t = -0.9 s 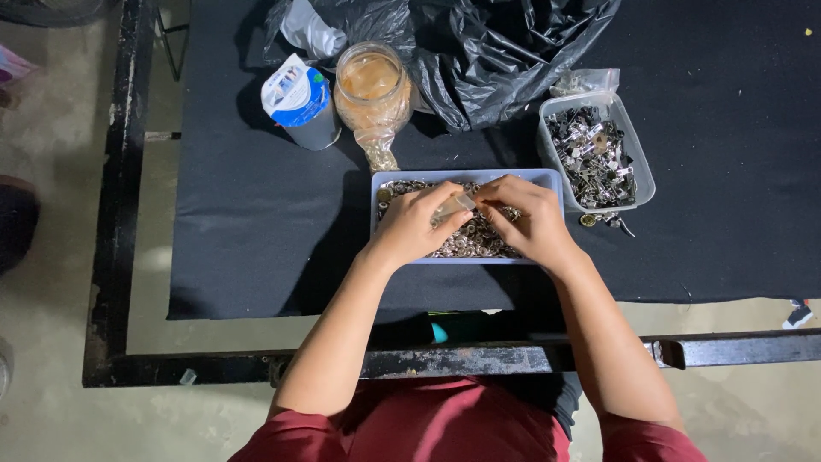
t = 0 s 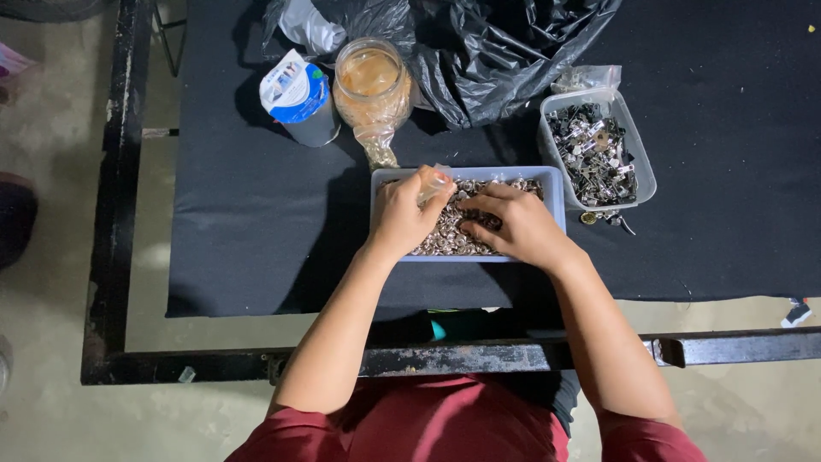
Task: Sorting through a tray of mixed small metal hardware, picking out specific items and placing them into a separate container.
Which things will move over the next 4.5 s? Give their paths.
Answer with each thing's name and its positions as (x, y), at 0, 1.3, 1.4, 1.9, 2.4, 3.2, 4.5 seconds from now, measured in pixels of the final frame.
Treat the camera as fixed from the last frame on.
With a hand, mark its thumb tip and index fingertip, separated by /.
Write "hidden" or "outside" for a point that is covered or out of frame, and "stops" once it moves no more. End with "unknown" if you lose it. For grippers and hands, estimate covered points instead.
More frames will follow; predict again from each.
small clear plastic bag: (435, 190) (440, 194) (439, 192) (455, 207) (454, 208) (448, 197) (451, 199)
left hand: (451, 189)/(440, 183) (454, 199)/(453, 187) (457, 198)/(453, 180) (463, 216)/(462, 201) (467, 220)/(463, 200) (461, 209)/(464, 183) (459, 212)/(462, 188)
right hand: (464, 228)/(461, 209) (496, 187)/(490, 181) (493, 186)/(489, 180) (473, 206)/(476, 204) (470, 209)/(467, 209) (494, 214)/(493, 205) (499, 202)/(489, 191)

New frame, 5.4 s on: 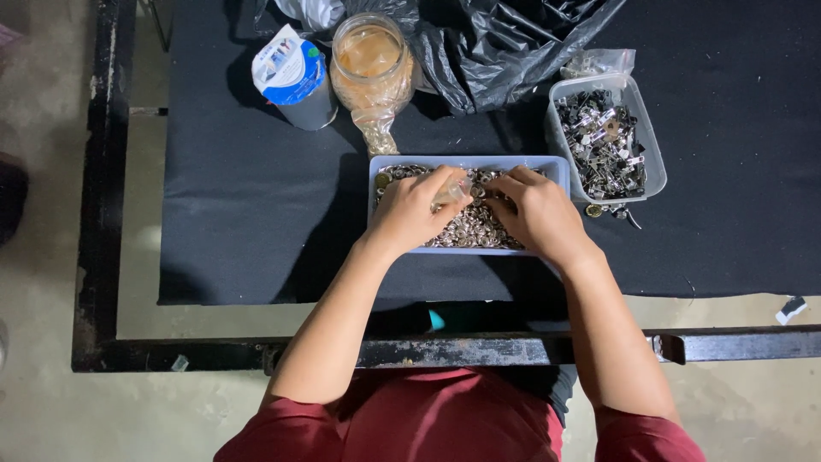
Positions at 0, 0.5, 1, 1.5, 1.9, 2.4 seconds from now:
right hand: (494, 202)/(488, 188) (495, 202)/(492, 191) (494, 202)/(492, 188) (489, 206)/(489, 189) (480, 214)/(485, 199) (483, 211)/(488, 197)

